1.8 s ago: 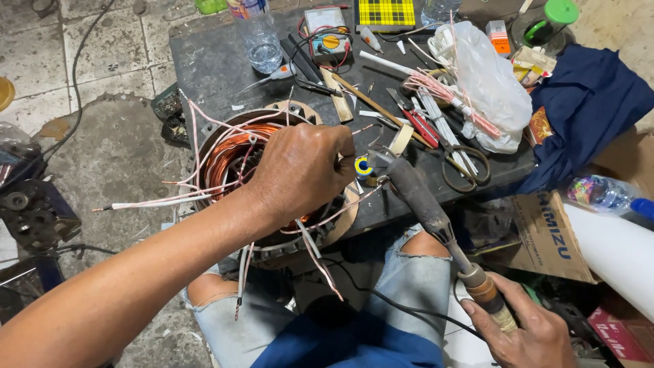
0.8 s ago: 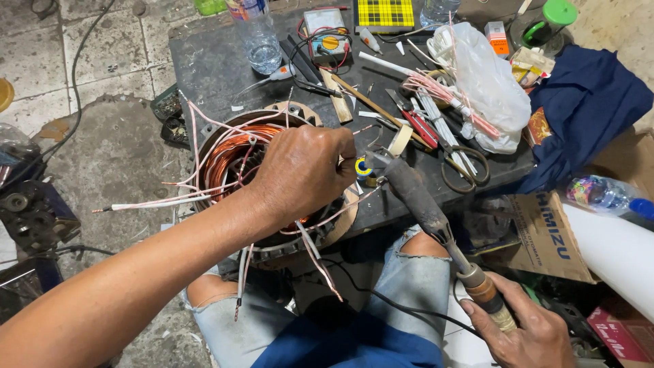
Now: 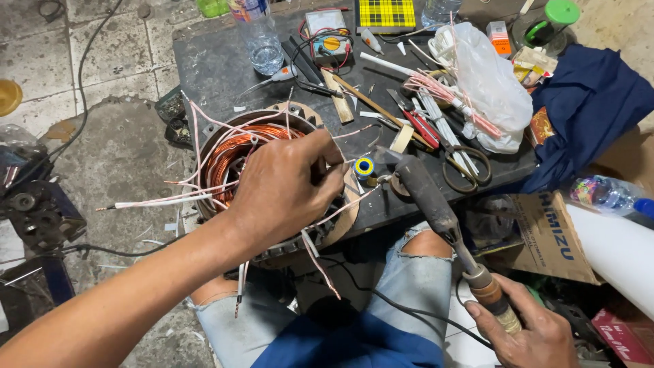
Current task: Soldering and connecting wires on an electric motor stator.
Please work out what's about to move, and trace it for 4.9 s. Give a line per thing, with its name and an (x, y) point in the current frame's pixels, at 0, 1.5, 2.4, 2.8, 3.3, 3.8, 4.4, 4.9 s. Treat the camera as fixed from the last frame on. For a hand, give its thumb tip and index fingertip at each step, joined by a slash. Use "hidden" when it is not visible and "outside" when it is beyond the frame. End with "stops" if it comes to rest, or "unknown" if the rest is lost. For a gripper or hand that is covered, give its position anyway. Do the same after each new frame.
large soldering iron with wooden handle: (453, 236) (463, 216) (491, 226) (468, 235) (451, 237) stops
thin silver solder wire: (349, 163) hidden (383, 238) (342, 165) (336, 168) (339, 169) stops
left hand: (341, 170)/(329, 167) (405, 336)/(395, 341) (432, 288)/(423, 288) (309, 164)/(305, 182) (309, 168)/(301, 185) (309, 168)/(311, 176) (310, 168)/(312, 179) (314, 167)/(317, 176)
right hand: (474, 307)/(489, 275) (461, 324)/(458, 282) (497, 302)/(509, 275) (482, 303)/(499, 272) (472, 304)/(486, 273) stops

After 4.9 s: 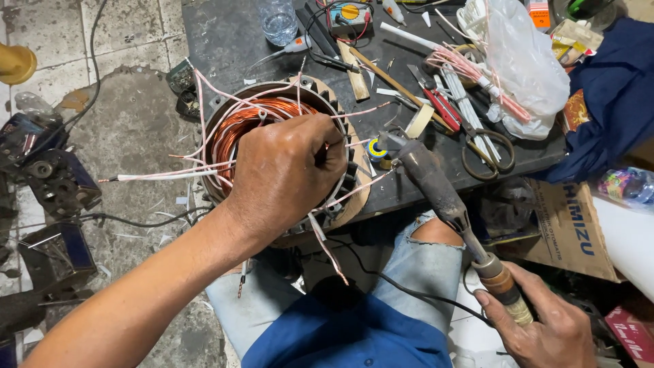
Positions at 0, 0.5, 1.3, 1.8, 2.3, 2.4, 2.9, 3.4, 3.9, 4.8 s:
large soldering iron with wooden handle: (462, 226) (461, 227) (467, 227) (471, 227) (474, 227) (474, 227) (474, 227) (475, 227) (475, 226) (468, 227)
thin silver solder wire: (356, 143) (357, 144) (362, 143) (365, 140) (369, 139) (369, 139) (373, 137) (376, 136) (379, 134) (369, 139)
left hand: (324, 143)/(327, 153) (325, 142)/(327, 154) (332, 144)/(336, 148) (336, 144)/(337, 150) (337, 144)/(339, 149) (337, 143)/(340, 150) (343, 141)/(344, 147) (346, 141)/(349, 145) (351, 140)/(353, 143) (341, 145)/(341, 150)

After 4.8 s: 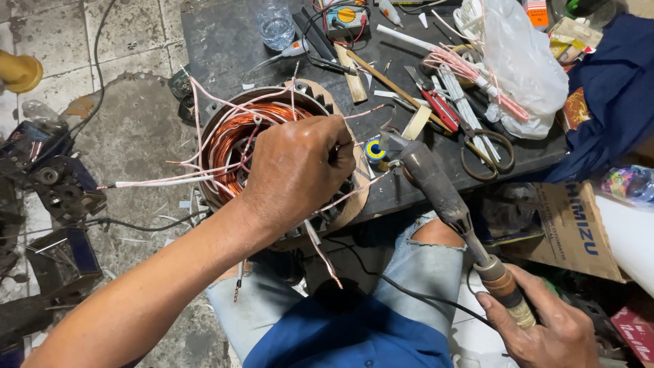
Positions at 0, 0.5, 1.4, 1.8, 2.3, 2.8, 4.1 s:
large soldering iron with wooden handle: (465, 229) (456, 229) (456, 229) (457, 228) (457, 228) (457, 227) (469, 242)
right hand: (485, 296)/(504, 263) (483, 297)/(498, 264) (482, 296)/(497, 264) (482, 296)/(499, 263) (482, 296)/(497, 264) (481, 297)/(498, 262) (499, 317)/(483, 290)

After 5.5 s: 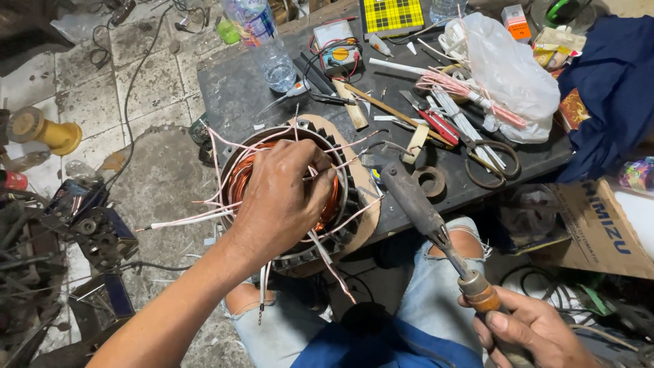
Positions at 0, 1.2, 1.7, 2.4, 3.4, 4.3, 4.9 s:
thin silver solder wire: (339, 167) (345, 162) (351, 160) (357, 158) (346, 162) (341, 164) (349, 161)
left hand: (332, 173)/(319, 178) (326, 161)/(317, 170) (337, 159)/(323, 167) (344, 155)/(335, 161) (324, 160)/(338, 150) (320, 162)/(318, 154) (332, 155)/(331, 156)

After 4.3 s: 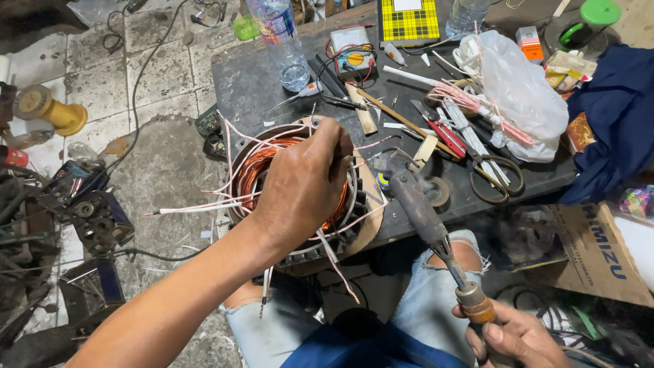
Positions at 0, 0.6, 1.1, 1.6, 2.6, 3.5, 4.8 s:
large soldering iron with wooden handle: (443, 250) (445, 252) (443, 252) (443, 252) (475, 263) (485, 244) (538, 234)
thin silver solder wire: (360, 164) (367, 161) (366, 162) (364, 162) (372, 230) (407, 290) (481, 264)
left hand: (338, 159)/(339, 151) (351, 154)/(350, 154) (353, 151)/(347, 152) (347, 153)/(342, 152) (347, 254)/(321, 271) outside (439, 268)/(442, 268)
right hand: (490, 324)/(453, 309) (491, 326)/(455, 310) (489, 327)/(453, 311) (488, 329)/(453, 312) (513, 339)/(483, 321) (485, 347)/(480, 307) (523, 333)/(525, 295)

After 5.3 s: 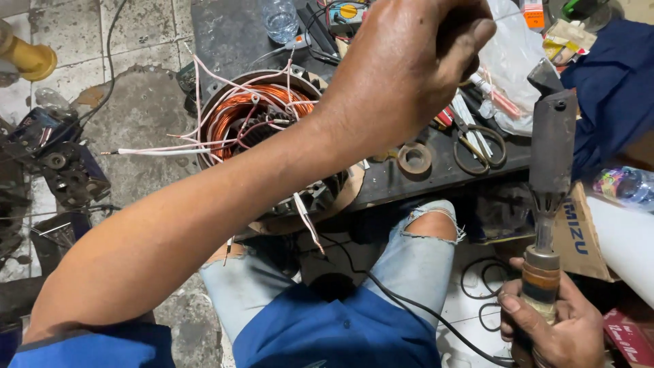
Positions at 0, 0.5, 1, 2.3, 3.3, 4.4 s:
large soldering iron with wooden handle: (546, 210) (541, 216) (519, 213) (445, 230) (442, 235) (455, 181)
thin silver solder wire: (507, 15) hidden hidden (321, 122) stops
left hand: (481, 28)/(476, 37) outside (321, 76)/(315, 92) (285, 112)/(284, 120) (288, 111)/(290, 116) (300, 98)/(289, 103)
right hand: (505, 295)/(515, 263) (504, 298)/(512, 269) (492, 298)/(498, 269) (456, 322)/(454, 290) (451, 318)/(449, 292) (446, 280)/(440, 246)

